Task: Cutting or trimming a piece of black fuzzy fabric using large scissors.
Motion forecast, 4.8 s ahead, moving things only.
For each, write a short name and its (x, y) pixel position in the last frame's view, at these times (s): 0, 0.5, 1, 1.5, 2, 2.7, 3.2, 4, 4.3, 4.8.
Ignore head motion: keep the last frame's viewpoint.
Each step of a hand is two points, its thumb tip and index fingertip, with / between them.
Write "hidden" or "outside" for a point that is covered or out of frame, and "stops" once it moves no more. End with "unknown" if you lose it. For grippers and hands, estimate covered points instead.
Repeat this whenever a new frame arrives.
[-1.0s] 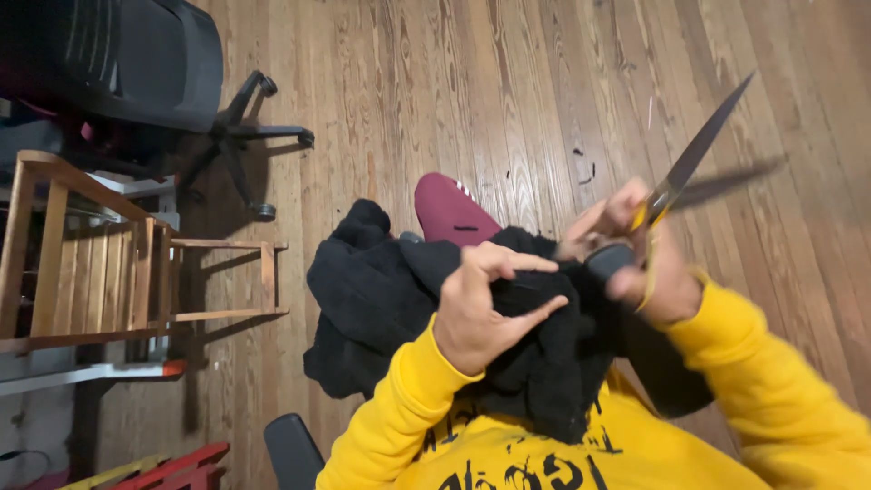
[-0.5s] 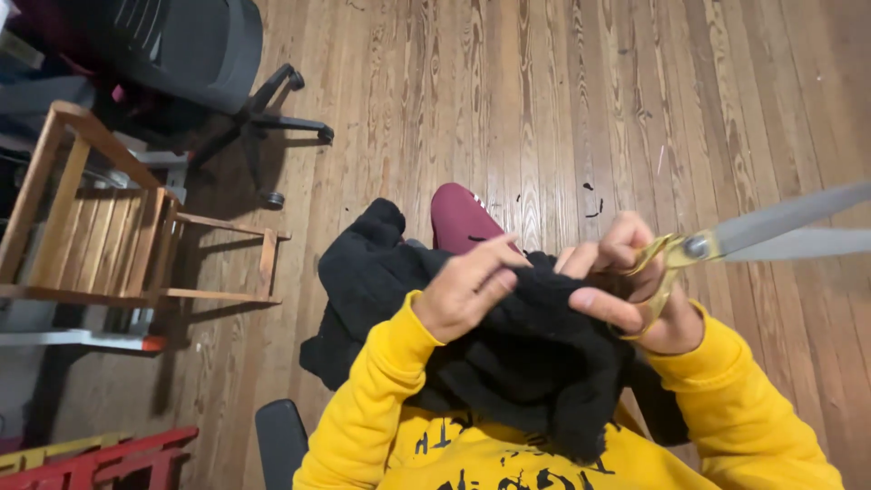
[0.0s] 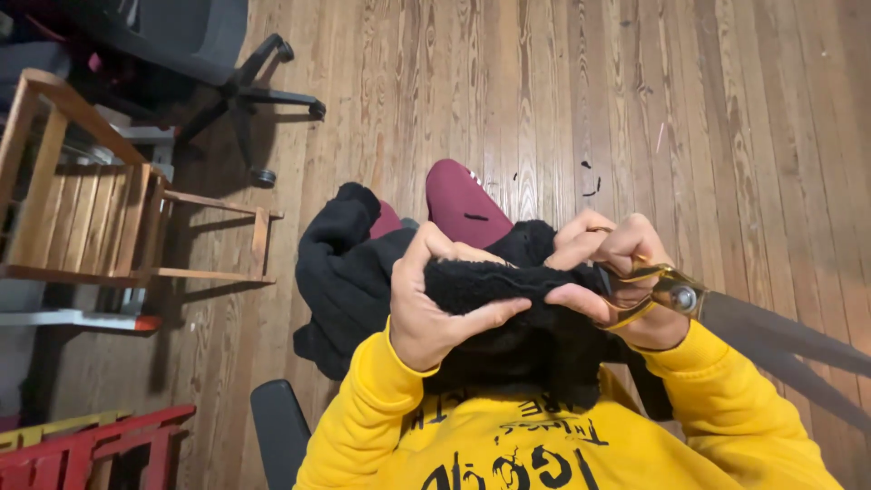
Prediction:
black fuzzy fabric: (463, 302) (466, 309) (436, 305) (430, 318) (470, 287) (490, 263) (484, 267) (477, 269) (484, 272) (489, 278)
large gold-handled scissors: (685, 298) (707, 218) (706, 193) (700, 247) (691, 304) (714, 298) (688, 288) (625, 333) (623, 332) (617, 333)
left hand: (520, 308)/(455, 266) (481, 287)/(472, 264) (450, 296)/(412, 247) (402, 311)/(379, 295) (548, 329)/(560, 269) (541, 310)/(542, 284) (541, 313)/(531, 289) (539, 332)/(539, 310) (550, 331)/(543, 308) (550, 338)/(543, 310)
right hand: (551, 294)/(615, 261) (595, 283)/(630, 249) (615, 260)/(638, 232) (568, 289)/(615, 257) (566, 343)/(611, 296) (561, 322)/(629, 279) (618, 331)/(661, 285) (635, 370)/(678, 312) (629, 388)/(664, 318) (621, 384)/(645, 324)

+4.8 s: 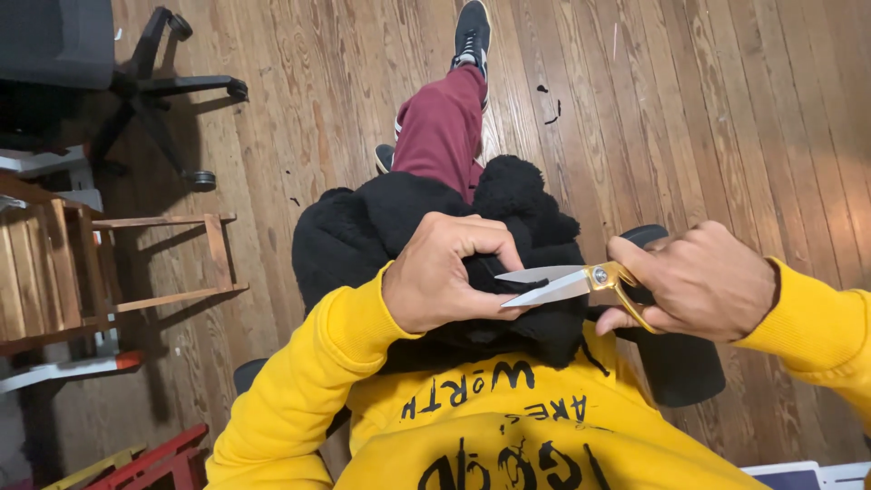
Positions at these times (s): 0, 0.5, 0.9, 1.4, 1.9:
left hand: (521, 309)/(509, 281) (527, 307)/(512, 280) (534, 292)/(516, 265) (528, 289)/(526, 257) (521, 293)/(515, 265)
right hand: (609, 330)/(624, 260) (605, 321)/(626, 259) (599, 312)/(623, 256) (588, 312)/(626, 262) (583, 321)/(625, 255)

